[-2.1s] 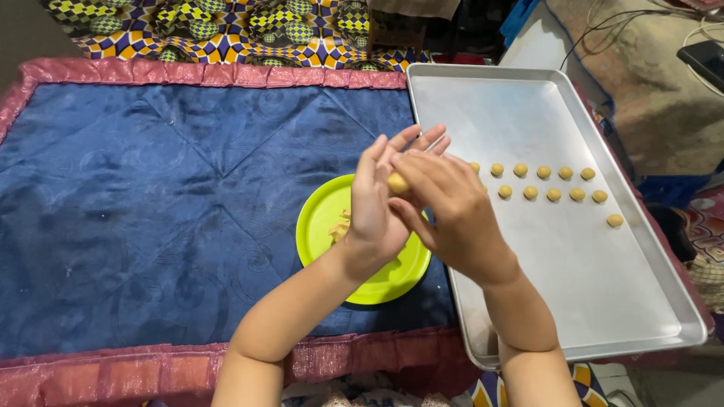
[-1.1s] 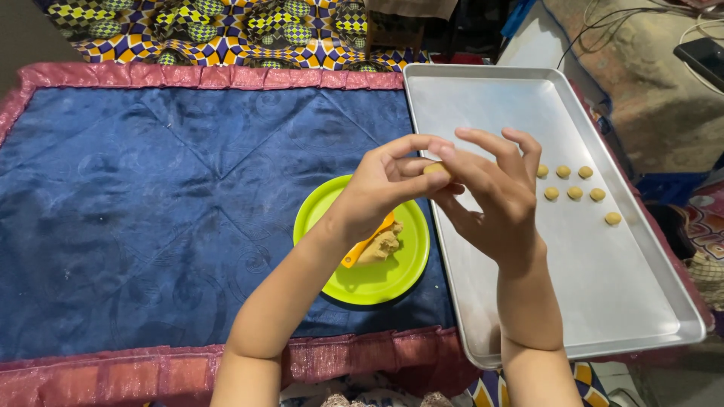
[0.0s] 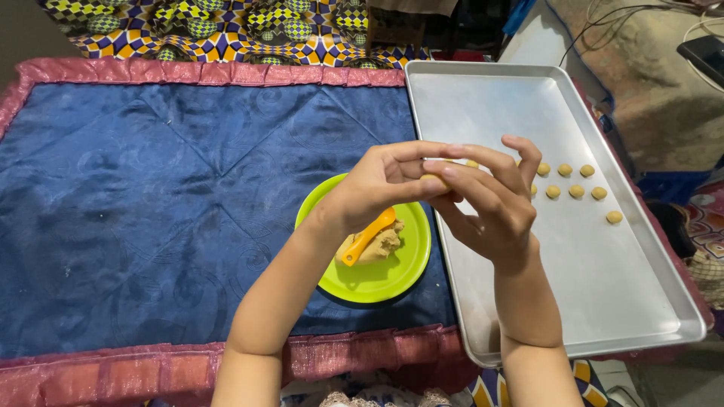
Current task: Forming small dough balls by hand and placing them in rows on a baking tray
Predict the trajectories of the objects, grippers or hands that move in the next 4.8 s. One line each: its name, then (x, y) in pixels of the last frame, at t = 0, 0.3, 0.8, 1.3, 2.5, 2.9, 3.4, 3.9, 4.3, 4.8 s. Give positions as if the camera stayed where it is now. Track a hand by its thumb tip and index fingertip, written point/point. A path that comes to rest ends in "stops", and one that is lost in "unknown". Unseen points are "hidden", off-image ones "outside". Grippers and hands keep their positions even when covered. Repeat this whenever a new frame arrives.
left hand: (437, 188)/(457, 159) (434, 195)/(456, 154) (432, 200)/(442, 162) (429, 192)/(442, 157) (421, 183)/(454, 158) (423, 192)/(448, 152) (415, 188)/(449, 156) (419, 193)/(447, 158) (412, 195)/(446, 159) (422, 192)/(444, 164)
right hand: (423, 179)/(441, 171) (422, 179)/(437, 173) (416, 178)/(432, 175) stops

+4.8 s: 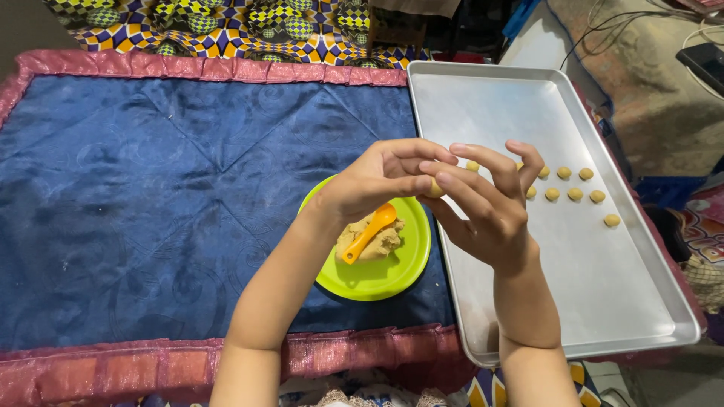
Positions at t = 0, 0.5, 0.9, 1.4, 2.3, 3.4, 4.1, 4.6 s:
small yellow dough ball: (436, 188) (432, 190) (434, 187) (435, 190) (435, 195) (607, 209) (593, 210) (589, 210)
left hand: (428, 189)/(450, 162) (428, 188)/(445, 160) (423, 183)/(448, 153) (424, 185)/(449, 155) (429, 204)/(453, 165) (473, 235)/(498, 208) (473, 232)/(493, 210) (473, 226)/(493, 206)
right hand: (419, 180)/(435, 176) (416, 178)/(432, 174) (418, 179)/(436, 174) (420, 180)/(441, 176) (423, 228)/(428, 160) (604, 217)/(608, 206) (593, 219)/(600, 204) (621, 216)/(621, 208)

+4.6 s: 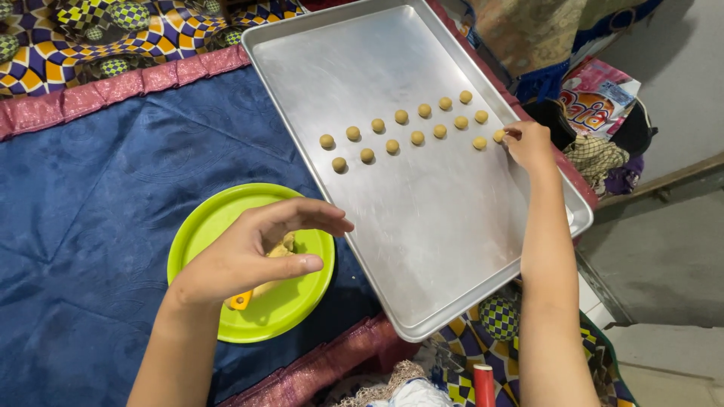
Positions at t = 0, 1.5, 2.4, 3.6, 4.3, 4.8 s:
orange plastic measuring spoon: (252, 260) (252, 260) (203, 247) (189, 238) (194, 238) (199, 237)
left hand: (315, 265)/(341, 221) (246, 266)/(230, 252) (195, 265)/(193, 266) (180, 259)/(181, 260) (185, 258)/(185, 258) (188, 259)/(188, 259)
right hand: (507, 138)/(506, 129) (422, 147)/(417, 127) (261, 266)/(242, 262) (240, 245)/(205, 220) (237, 256)/(204, 234) (229, 263)/(220, 244)

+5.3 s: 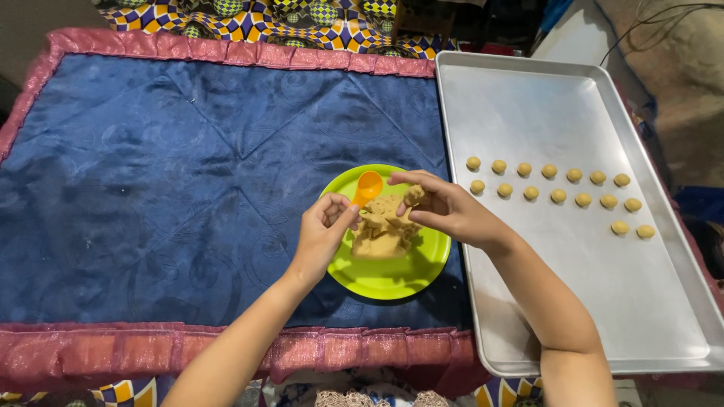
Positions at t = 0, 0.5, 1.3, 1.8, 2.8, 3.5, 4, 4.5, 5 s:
orange plastic measuring spoon: (363, 196) (365, 198) (378, 228) (383, 231) (385, 229) (372, 233) (378, 234) (381, 219) (391, 236)
small piece of yellow dough: (414, 197) (415, 203) (397, 211) (403, 215) (401, 218) (397, 210) (399, 217) (433, 178) (435, 186)
left hand: (357, 207)/(354, 207) (358, 210)/(355, 210) (379, 235)/(374, 232) (380, 239)/(376, 236) (382, 240)/(380, 235) (380, 236)/(378, 231) (378, 239)/(376, 236) (385, 223)/(378, 191) (372, 156)/(387, 77)
right hand: (412, 212)/(393, 177) (416, 202)/(401, 188) (393, 216)/(402, 205) (398, 219)/(387, 210) (403, 215)/(390, 212) (388, 217)/(379, 203) (395, 210)/(383, 198) (427, 176)/(419, 174) (423, 200)/(422, 178)

